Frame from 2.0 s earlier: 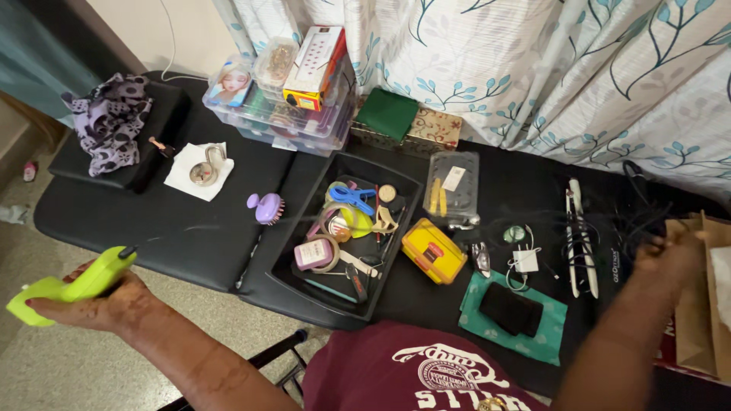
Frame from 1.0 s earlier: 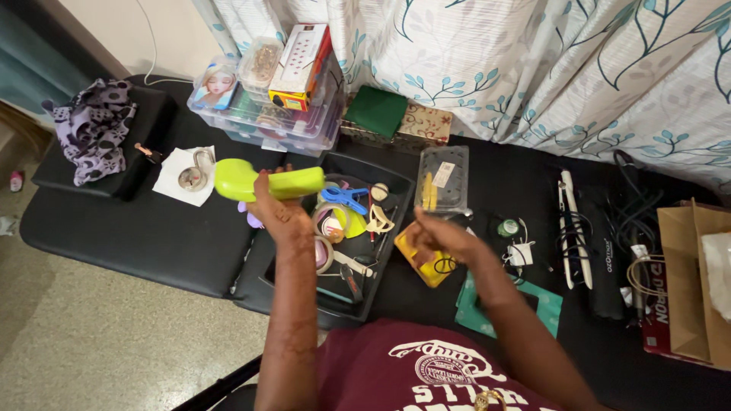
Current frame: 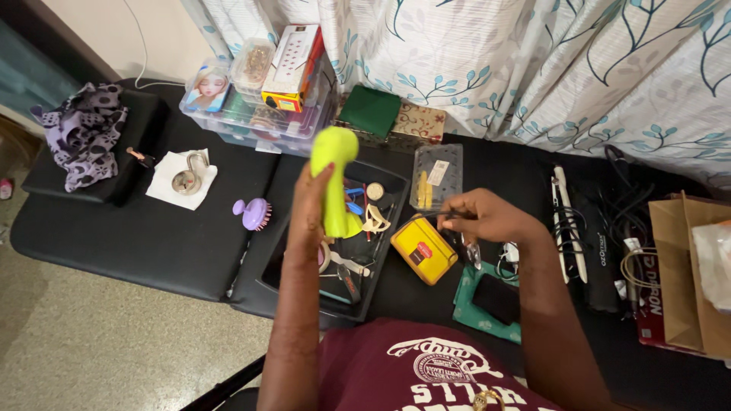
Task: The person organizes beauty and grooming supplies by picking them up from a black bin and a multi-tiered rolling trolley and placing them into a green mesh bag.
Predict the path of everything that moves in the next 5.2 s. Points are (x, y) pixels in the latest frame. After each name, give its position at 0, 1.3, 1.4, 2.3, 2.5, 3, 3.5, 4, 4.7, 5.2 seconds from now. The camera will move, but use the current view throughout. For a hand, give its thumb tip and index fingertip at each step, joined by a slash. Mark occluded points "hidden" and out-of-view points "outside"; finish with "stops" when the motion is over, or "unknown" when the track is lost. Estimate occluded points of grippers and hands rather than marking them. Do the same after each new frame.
lime green corded handheld massager: (333, 180) (402, 177) (371, 155) (323, 172) (304, 171) (252, 180) (178, 211) (160, 217) (329, 180) (311, 178)
left hand: (330, 165)/(335, 158) (407, 213)/(391, 166) (386, 187)/(360, 158) (286, 159)/(330, 159) (261, 160)/(309, 155) (210, 175)/(249, 158) (132, 217)/(164, 193) (115, 227)/(145, 204) (296, 163)/(330, 161) (311, 161)/(325, 172)
right hand: (445, 227)/(440, 227) (433, 178)/(433, 191) (421, 178)/(424, 198) (406, 216)/(391, 202) (422, 198)/(415, 190) (460, 206)/(461, 208) (555, 206)/(555, 199) (625, 187)/(629, 188) (412, 240)/(405, 187) (471, 204)/(468, 196)

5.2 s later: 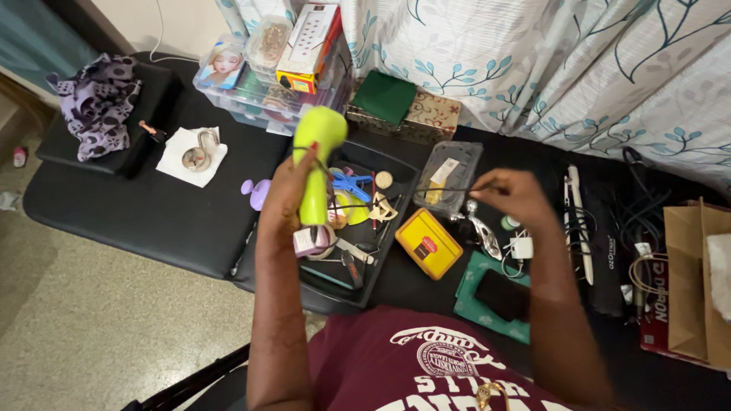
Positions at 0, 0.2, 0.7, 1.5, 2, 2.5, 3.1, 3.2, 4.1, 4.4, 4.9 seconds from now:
lime green corded handheld massager: (316, 163) (369, 201) (384, 157) (365, 156) (341, 156) (383, 178) (316, 154) (296, 151) (350, 157) (365, 178) (419, 245)
left hand: (318, 146)/(331, 158) (383, 221)/(366, 200) (387, 198)/(379, 158) (329, 138)/(369, 141) (312, 136)/(356, 141) (363, 153)/(398, 176) (288, 136)/(333, 147) (262, 139)/(300, 133) (324, 136)/(355, 140) (348, 175)/(371, 163) (414, 259)/(422, 238)
right hand: (477, 197)/(475, 188) (484, 186)/(483, 176) (428, 169)/(424, 190) (391, 203)/(388, 177) (413, 208)/(421, 180) (434, 175)/(434, 167) (467, 195)/(469, 203) (459, 216)/(463, 225) (453, 194)/(449, 192) (497, 167)/(491, 163) (449, 173)/(447, 166)

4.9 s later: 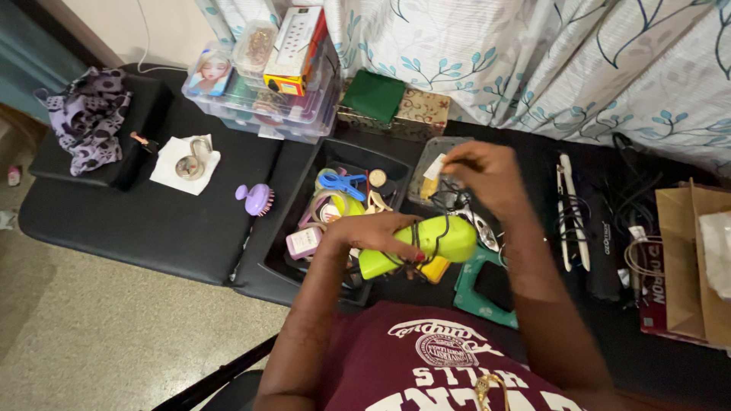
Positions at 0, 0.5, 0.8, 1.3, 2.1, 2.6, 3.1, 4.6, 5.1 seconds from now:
lime green corded handheld massager: (420, 243) (352, 138) (309, 161) (344, 176) (322, 172) (271, 169) (260, 164) (273, 154) (258, 162)
left hand: (416, 257)/(423, 236) (387, 164)/(350, 147) (337, 159)/(304, 155) (312, 156)/(340, 150) (293, 161)/(317, 152) (247, 159)/(265, 151) (240, 154)/(250, 143) (254, 144)/(269, 134) (237, 152)/(253, 143)
right hand: (448, 169)/(445, 163) (413, 188)/(414, 191) (371, 228)/(368, 215) (418, 191)/(422, 184) (397, 206)/(391, 219) (489, 183)/(484, 196) (563, 172)/(551, 194) (368, 244)/(344, 235) (400, 206)/(394, 211)

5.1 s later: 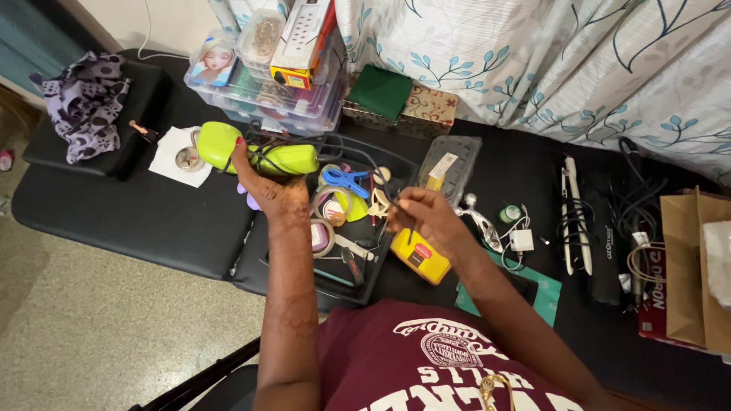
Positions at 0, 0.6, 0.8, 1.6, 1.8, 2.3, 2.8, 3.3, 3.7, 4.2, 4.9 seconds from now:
lime green corded handheld massager: (257, 154) (293, 152) (305, 154) (317, 159) (307, 158) (282, 163) (287, 162) (289, 159) (269, 164) (263, 155) (271, 142)
left hand: (235, 143)/(251, 134) (281, 140)/(290, 132) (292, 141)/(301, 133) (301, 144)/(315, 139) (289, 145)/(306, 141) (261, 151)/(280, 146) (266, 151)/(286, 146) (265, 149)/(284, 143) (255, 155)/(264, 145) (252, 153)/(265, 141) (241, 143)/(266, 124)
right hand: (402, 202)/(395, 206) (464, 175)/(482, 167) (477, 171)/(505, 161) (486, 167)/(498, 157) (508, 171)/(518, 165) (477, 191)/(487, 201) (506, 156)/(495, 154) (497, 158)/(511, 162) (476, 191)/(456, 185) (521, 161)/(513, 167) (431, 227)/(426, 240)

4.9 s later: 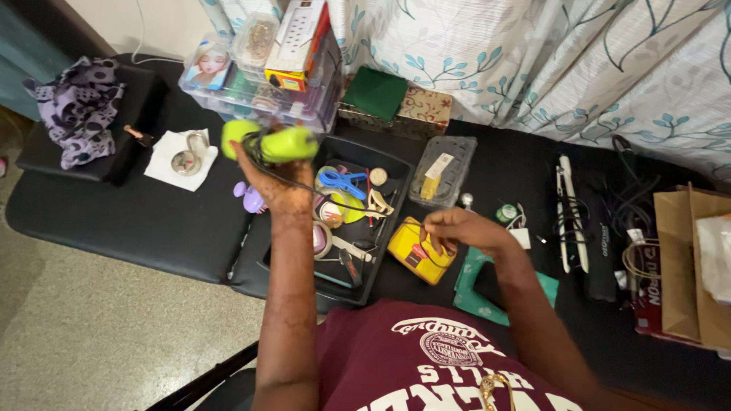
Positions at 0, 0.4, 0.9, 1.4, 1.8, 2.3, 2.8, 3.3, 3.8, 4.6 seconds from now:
lime green corded handheld massager: (268, 143) (352, 175) (423, 191) (334, 147) (318, 158) (322, 194) (437, 239) (337, 202) (380, 245) (358, 233)
left hand: (239, 144)/(263, 125) (361, 172)/(361, 157) (412, 225)/(421, 175) (332, 144)/(330, 139) (286, 145)/(318, 134) (313, 185)/(327, 183) (440, 272)/(442, 228) (375, 198)/(326, 201) (348, 228)/(377, 214) (354, 223)/(361, 219)
right hand: (428, 228)/(423, 241) (485, 188)/(489, 194) (431, 173)/(432, 175) (363, 228)/(361, 240) (397, 227)/(408, 224) (468, 206)/(461, 197) (424, 191)/(424, 198) (407, 261)/(400, 266) (411, 287)/(394, 248) (387, 239)/(377, 206)

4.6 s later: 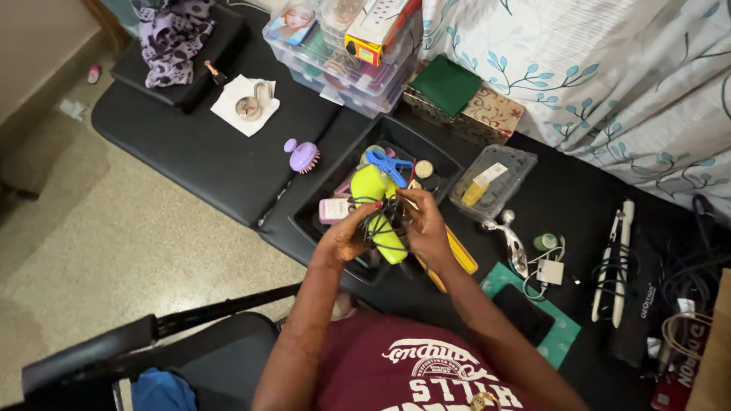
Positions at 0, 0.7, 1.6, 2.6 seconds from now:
lime green corded handheld massager: (378, 215) (339, 191) (351, 186) (332, 178)
black plastic bin: (376, 200) (376, 200) (376, 200) (395, 193)
blue plastic clip: (389, 166) (384, 162) (377, 232) (406, 209)
cream hair claw clip: hidden hidden (396, 252) (412, 241)
left hand: (377, 204)/(385, 202) (340, 183)/(345, 184) (353, 181)/(357, 182) (331, 169)/(332, 168)
right hand: (404, 228)/(404, 194) (397, 179)/(396, 156) (377, 245)/(378, 224) (434, 211)/(444, 195)

